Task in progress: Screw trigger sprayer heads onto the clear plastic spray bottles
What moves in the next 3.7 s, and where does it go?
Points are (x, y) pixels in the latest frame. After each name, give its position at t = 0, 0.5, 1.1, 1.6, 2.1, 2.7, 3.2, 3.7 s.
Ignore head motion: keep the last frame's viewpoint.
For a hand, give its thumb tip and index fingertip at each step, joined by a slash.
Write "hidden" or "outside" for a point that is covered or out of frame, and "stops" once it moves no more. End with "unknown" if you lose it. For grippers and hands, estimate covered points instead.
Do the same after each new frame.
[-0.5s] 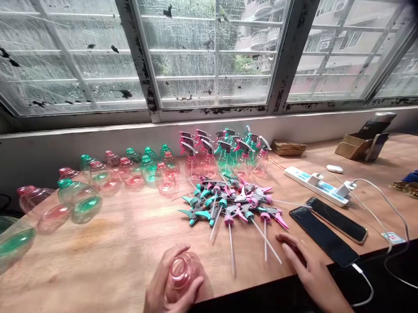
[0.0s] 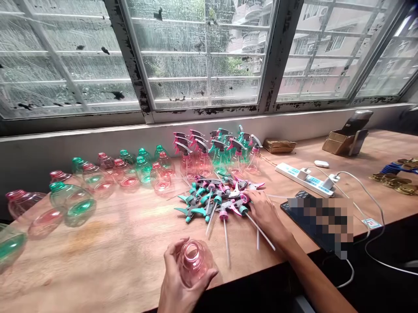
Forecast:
clear pink spray bottle: (195, 263) (187, 249) (175, 238) (170, 239) (162, 238) (176, 240) (182, 242) (200, 240)
pink and grey trigger sprayer head: (245, 194) (257, 207) (249, 233) (247, 234) (248, 235) (243, 243) (241, 240) (238, 249)
left hand: (207, 266)/(183, 243) (205, 259)/(182, 234) (183, 245)/(178, 225) (187, 245)/(166, 220) (182, 244)/(157, 220) (188, 248)/(177, 225) (188, 250)/(182, 227) (187, 252)/(197, 236)
right hand: (252, 203)/(241, 194) (251, 209)/(249, 197) (244, 232)/(236, 225) (243, 232)/(236, 229) (246, 237)/(237, 230) (238, 247)/(230, 236) (236, 244)/(229, 235) (227, 264)/(221, 242)

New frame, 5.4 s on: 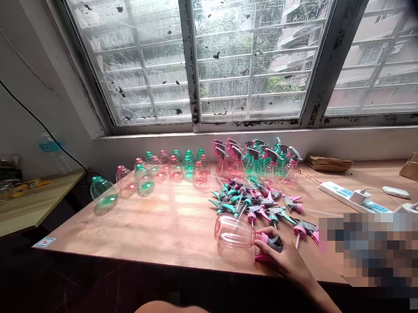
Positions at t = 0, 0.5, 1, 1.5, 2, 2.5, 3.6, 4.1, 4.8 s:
pink and grey trigger sprayer head: (269, 243) (260, 246) (265, 240) (270, 240) stops
right hand: (255, 241)/(256, 239) (249, 248)/(248, 238) (254, 234)/(256, 234) (259, 235)/(260, 235) stops

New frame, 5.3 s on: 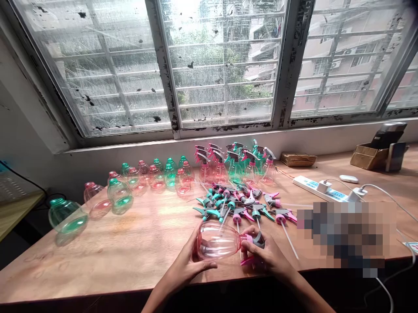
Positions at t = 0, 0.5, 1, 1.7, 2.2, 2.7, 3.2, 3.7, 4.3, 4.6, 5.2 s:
left hand: (216, 264)/(203, 218) (215, 262)/(204, 220) (215, 250)/(201, 214) (220, 259)/(204, 214) (219, 259)/(202, 215) (218, 258)/(201, 215) (218, 254)/(201, 214) (218, 254)/(201, 214) (218, 255)/(200, 214) (220, 259)/(199, 213) (222, 266)/(199, 214)

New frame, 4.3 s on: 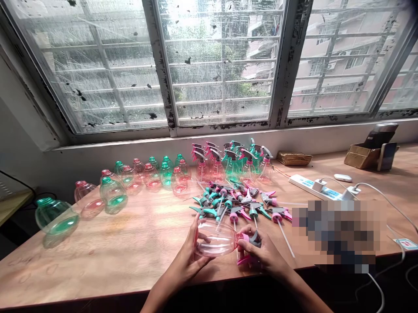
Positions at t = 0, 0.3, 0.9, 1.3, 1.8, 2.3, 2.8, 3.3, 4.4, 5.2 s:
left hand: (214, 255)/(196, 213) (216, 259)/(195, 213) (218, 266)/(195, 213) (215, 258)/(197, 214) (216, 259)/(198, 213) (216, 262)/(196, 214) (212, 253)/(196, 214) (212, 253)/(198, 215) (212, 256)/(198, 215) (214, 258)/(196, 215)

